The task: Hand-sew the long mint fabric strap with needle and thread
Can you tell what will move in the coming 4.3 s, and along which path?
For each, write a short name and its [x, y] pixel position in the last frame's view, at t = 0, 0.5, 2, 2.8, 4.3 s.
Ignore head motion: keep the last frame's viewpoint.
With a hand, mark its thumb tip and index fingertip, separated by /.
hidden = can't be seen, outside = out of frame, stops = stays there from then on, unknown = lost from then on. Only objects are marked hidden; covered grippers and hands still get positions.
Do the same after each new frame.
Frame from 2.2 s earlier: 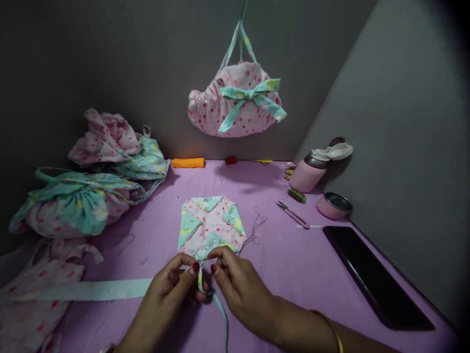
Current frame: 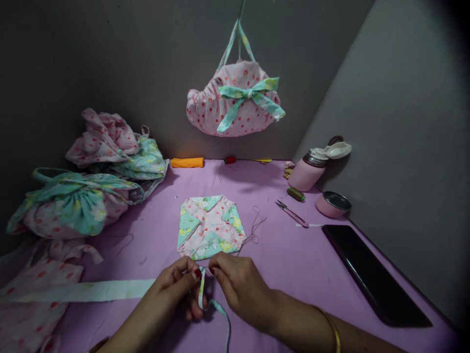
sewing needle with thread: [207, 269] [207, 268] [221, 253] [212, 262] [206, 273]
left hand: [206, 268]/[200, 281] [204, 267]/[200, 279] [205, 274]/[207, 284] [203, 273]/[206, 281] [200, 277]/[207, 281]
right hand: [216, 271]/[210, 277] [213, 271]/[209, 275] [221, 252]/[220, 255] [217, 267]/[213, 268] [215, 278]/[205, 283]

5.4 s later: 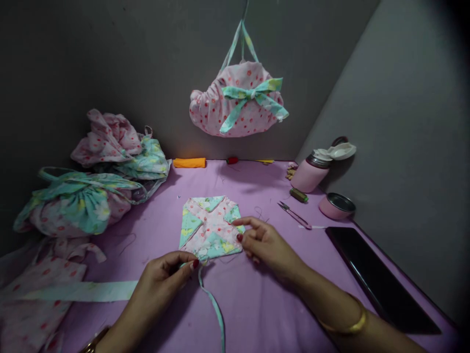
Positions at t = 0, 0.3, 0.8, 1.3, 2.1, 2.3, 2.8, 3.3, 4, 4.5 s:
long mint fabric strap: [201, 265] [202, 261] [179, 259] [182, 261] [209, 283] [208, 285] [205, 280] [207, 281] [204, 278] [202, 278]
sewing needle with thread: [236, 233] [280, 202] [275, 204] [280, 206] [237, 236] [276, 205] [252, 216] [261, 212] [269, 208] [207, 279]
left hand: [198, 262]/[201, 266] [195, 258]/[197, 262] [186, 243]/[182, 245] [186, 247]/[186, 248] [207, 280]/[211, 290] [209, 276]/[211, 286] [210, 270]/[206, 283] [211, 272]/[207, 285] [209, 269]/[205, 279] [207, 267]/[204, 275]
right hand: [238, 237]/[233, 226] [279, 199]/[279, 194] [275, 205]/[277, 203] [280, 205]/[279, 203] [237, 228]/[240, 234] [274, 203]/[283, 209] [258, 221]/[257, 214] [260, 213]/[269, 223] [268, 209]/[269, 209] [212, 286]/[206, 288]

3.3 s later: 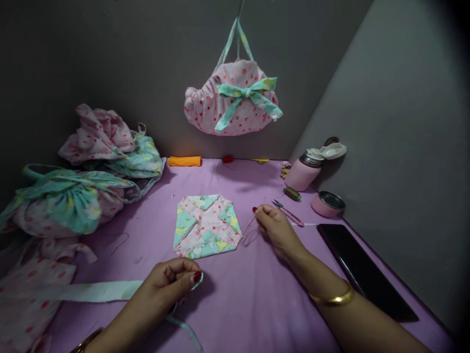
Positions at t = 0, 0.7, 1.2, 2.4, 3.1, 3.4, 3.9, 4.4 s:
long mint fabric strap: [201, 278] [198, 276] [196, 275] [198, 279] [201, 277] [201, 278] [190, 277] [200, 269]
sewing needle with thread: [255, 210] [263, 206] [201, 276] [202, 273] [209, 260] [217, 247] [204, 272] [208, 262]
left hand: [205, 270]/[201, 282] [203, 267]/[199, 277] [201, 265]/[198, 273] [200, 268]/[197, 281] [202, 268]/[199, 280] [203, 270]/[200, 282] [202, 274]/[204, 281] [199, 270]/[202, 276]
right hand: [254, 211]/[263, 220] [262, 207]/[263, 207] [205, 284]/[200, 285] [205, 275]/[200, 282] [213, 261]/[215, 273] [219, 246]/[220, 254] [203, 274]/[203, 278] [211, 266]/[209, 271]

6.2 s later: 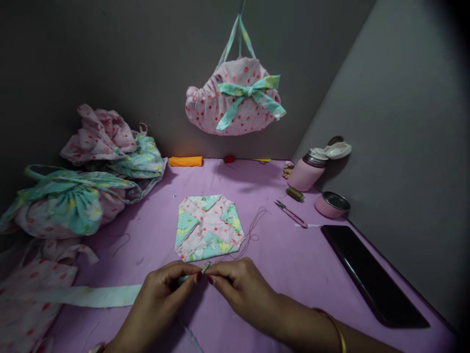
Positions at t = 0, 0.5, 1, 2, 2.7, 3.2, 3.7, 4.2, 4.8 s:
long mint fabric strap: [203, 269] [204, 269] [205, 276] [203, 270] [189, 257] [187, 252] [182, 246] [201, 265] [192, 267]
sewing needle with thread: [206, 274] [205, 275] [204, 273] [205, 273] [256, 230] [381, 236] [259, 252] [212, 258] [238, 227]
left hand: [198, 275]/[205, 275] [198, 275]/[206, 276] [194, 280]/[204, 279] [199, 281]/[206, 287] [183, 250]/[184, 249] [179, 243]/[178, 243] [173, 238]/[172, 238] [194, 276]/[204, 271] [191, 260]/[194, 264]
right hand: [213, 279]/[197, 282] [213, 279]/[202, 285] [214, 279]/[203, 283] [206, 277]/[198, 255] [254, 228]/[244, 217] [428, 220]/[392, 202] outside/[366, 335] [223, 256]/[217, 257] [249, 212]/[253, 214]

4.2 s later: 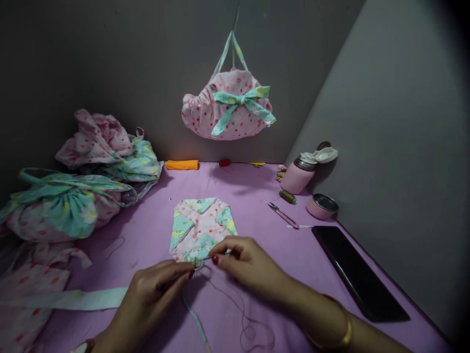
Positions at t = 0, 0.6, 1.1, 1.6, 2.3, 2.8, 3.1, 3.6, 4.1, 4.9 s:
long mint fabric strap: [195, 266] [186, 267] [190, 276] [186, 275] [190, 277] [190, 280] [182, 274] [187, 276] [193, 283] [190, 277]
sewing needle with thread: [206, 258] [231, 228] [264, 216] [267, 213] [282, 208] [197, 279] [222, 271] [225, 246] [225, 245] [257, 206]
left hand: [188, 276]/[198, 272] [186, 260]/[189, 265] [186, 272]/[192, 278] [182, 271]/[189, 277] [190, 263]/[190, 272] [191, 262]/[190, 272] [184, 256]/[181, 262] [189, 260]/[186, 269] [194, 267]/[193, 277] [194, 263]/[193, 274]
right hand: [217, 256]/[211, 258] [242, 213]/[246, 216] [264, 206]/[270, 208] [271, 209]/[274, 208] [290, 196]/[293, 202] [198, 283]/[200, 286] [223, 274]/[223, 277] [225, 254]/[217, 242] [225, 245]/[230, 251] [255, 211]/[256, 205]

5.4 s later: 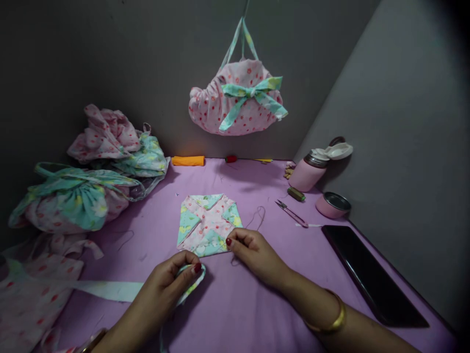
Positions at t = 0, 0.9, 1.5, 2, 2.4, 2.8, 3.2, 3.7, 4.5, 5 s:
long mint fabric strap: [201, 276] [198, 272] [199, 275] [200, 274] [203, 276] [203, 277] [205, 286] [204, 283] [205, 272] [203, 271]
sewing needle with thread: [227, 240] [204, 267] [204, 269] [214, 257] [212, 259] [228, 231] [207, 273] [207, 279] [215, 262] [205, 270]
left hand: [204, 264]/[200, 276] [201, 261]/[199, 270] [202, 264]/[200, 273] [202, 262]/[199, 272] [203, 264]/[201, 276] [202, 265]/[201, 275] [204, 271]/[206, 280] [203, 283]/[207, 293] [206, 272]/[202, 284] [204, 270]/[204, 281]
right hand: [227, 240]/[231, 251] [212, 271]/[200, 281] [209, 272]/[205, 281] [215, 260]/[217, 263] [217, 257]/[219, 267] [228, 236]/[227, 241] [204, 282]/[211, 280] [212, 282]/[212, 289] [218, 264]/[215, 271] [215, 276]/[196, 273]

